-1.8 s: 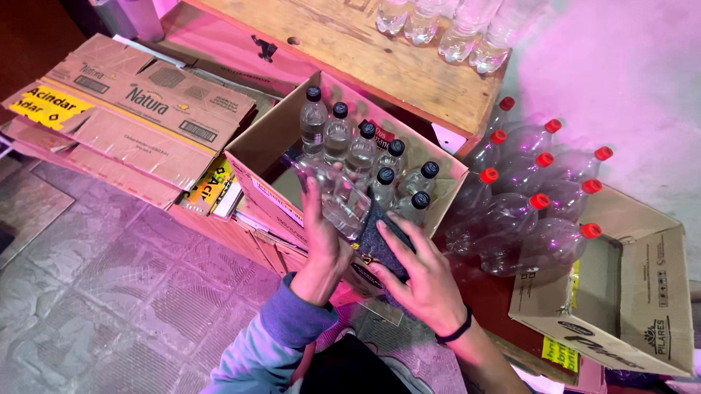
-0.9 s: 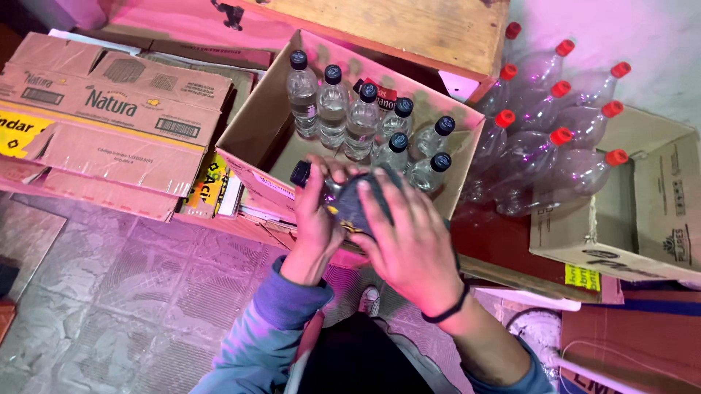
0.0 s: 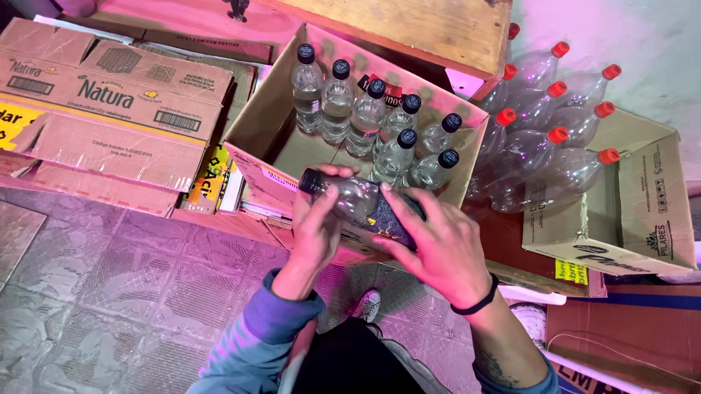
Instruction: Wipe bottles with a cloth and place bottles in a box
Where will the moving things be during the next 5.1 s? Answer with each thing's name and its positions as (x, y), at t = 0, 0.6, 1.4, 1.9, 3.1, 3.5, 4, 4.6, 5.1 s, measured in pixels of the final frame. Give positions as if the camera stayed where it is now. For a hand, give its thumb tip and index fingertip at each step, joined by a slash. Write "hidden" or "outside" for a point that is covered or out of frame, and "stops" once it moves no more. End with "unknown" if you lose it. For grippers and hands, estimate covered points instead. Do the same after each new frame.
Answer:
clear plastic bottle with black cap: (359, 204) (365, 213) (354, 206) (368, 226) (370, 194) (325, 210) (316, 232) stops
dark grey cloth: (394, 217) (418, 236) (388, 217) (406, 268) (396, 243) (351, 241) (326, 259) (319, 266) (304, 270)
left hand: (324, 176)/(329, 174) (323, 161)/(328, 169) (309, 172)/(318, 177) (332, 175)/(338, 177) (342, 151)/(347, 134) (294, 207)/(344, 188) (291, 245)/(341, 244) (293, 238)/(321, 238) (287, 241)/(318, 229)
right hand: (379, 243)/(382, 193) (390, 253)/(408, 208) (374, 236)/(375, 187) (374, 269)/(388, 214) (374, 253)/(395, 189) (329, 267)/(350, 212) (299, 322)/(303, 290) (303, 330)/(278, 296) (291, 327)/(260, 302)

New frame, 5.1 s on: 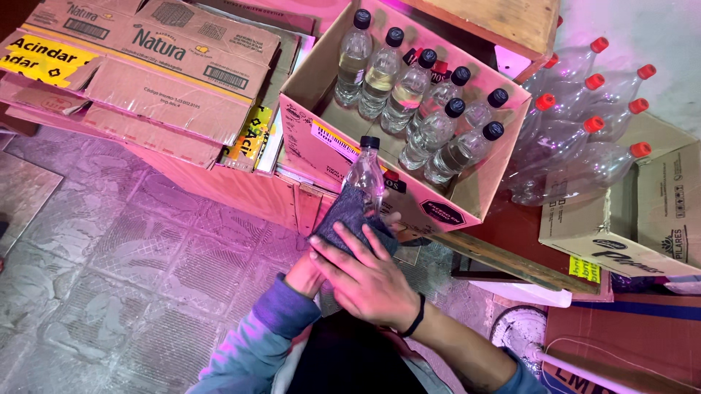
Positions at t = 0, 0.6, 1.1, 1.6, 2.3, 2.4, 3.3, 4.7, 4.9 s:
clear plastic bottle with black cap: (363, 192) (354, 225) (352, 225) (350, 226) (353, 222) (355, 236) (406, 243) (415, 103) (409, 109)
dark grey cloth: (350, 221) (357, 190) (366, 176) (365, 179) (360, 200) (371, 201) (426, 232) (457, 221) (458, 216)
left hand: (332, 195)/(362, 187) (336, 198)/(349, 172) (347, 213)/(352, 187) (337, 202)/(355, 183) (330, 209)/(358, 205) (330, 204)/(363, 205) (405, 256)/(386, 210) (413, 120)/(428, 65) (403, 126)/(416, 74)
right hand: (333, 275)/(309, 246) (340, 240)/(316, 211) (343, 226)/(323, 199) (344, 228)/(323, 198) (336, 267)/(314, 238) (348, 228)/(330, 196) (407, 269)/(402, 234) (459, 181)/(447, 161) (457, 181)/(446, 160)

